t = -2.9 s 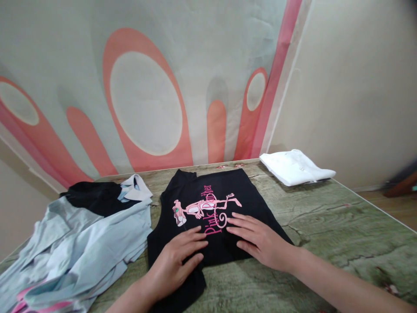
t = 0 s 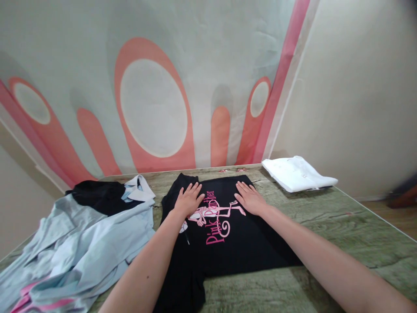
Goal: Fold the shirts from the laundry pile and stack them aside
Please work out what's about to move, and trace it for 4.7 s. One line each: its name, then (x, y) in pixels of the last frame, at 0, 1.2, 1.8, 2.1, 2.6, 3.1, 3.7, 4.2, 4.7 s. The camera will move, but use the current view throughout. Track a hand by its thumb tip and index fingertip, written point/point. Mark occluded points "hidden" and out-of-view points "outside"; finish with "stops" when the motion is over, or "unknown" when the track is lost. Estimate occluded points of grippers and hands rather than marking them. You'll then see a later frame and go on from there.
left hand: (204, 196)/(202, 186) (195, 195)/(193, 186) (194, 194)/(192, 185) (193, 194)/(191, 183) (191, 230)/(188, 211) (189, 231)/(186, 212) unknown
right hand: (236, 195)/(237, 185) (238, 189)/(240, 181) (238, 189)/(239, 181) (238, 189)/(240, 181) (231, 231)/(228, 210) (260, 238)/(256, 216) (259, 238)/(254, 216) (244, 257)/(235, 227) (230, 249)/(225, 220)

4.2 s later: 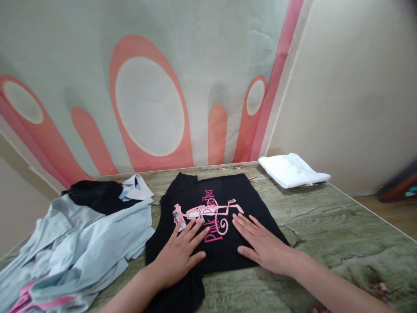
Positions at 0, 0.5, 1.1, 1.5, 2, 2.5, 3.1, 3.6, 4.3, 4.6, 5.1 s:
right hand: (241, 251)/(232, 223) (227, 244)/(222, 217) (253, 252)/(245, 226) (238, 223)/(231, 212) (239, 224)/(234, 211) (243, 221)/(238, 208) (244, 220)/(237, 209) (249, 222)/(237, 224) (254, 219)/(240, 223) stops

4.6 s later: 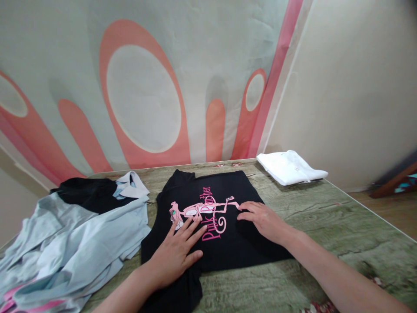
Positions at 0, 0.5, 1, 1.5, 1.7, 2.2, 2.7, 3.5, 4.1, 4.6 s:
black Pink Panther T-shirt: (208, 220) (208, 220) (208, 220) (208, 220) (208, 220) (208, 220) (208, 222) (227, 215) (224, 215) (220, 234)
right hand: (252, 216)/(238, 221) (252, 217)/(238, 221) (252, 214)/(244, 221) (245, 217)/(245, 220) (241, 223)/(231, 215) (252, 212)/(240, 206) (230, 262)/(226, 256) (242, 256)/(244, 249) (255, 260)/(245, 258) unknown

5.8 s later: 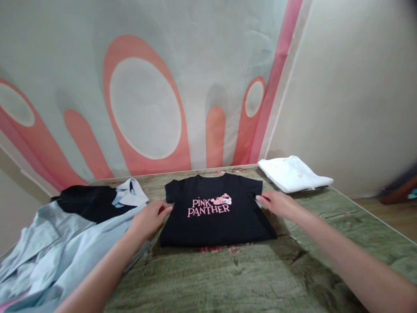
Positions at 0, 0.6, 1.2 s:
black Pink Panther T-shirt: (215, 213) (216, 214) (215, 232)
left hand: (172, 207)/(167, 212) (175, 245)/(170, 242) (171, 244)/(173, 235)
right hand: (258, 197)/(264, 204) (268, 243)/(264, 230) (270, 240)/(271, 249)

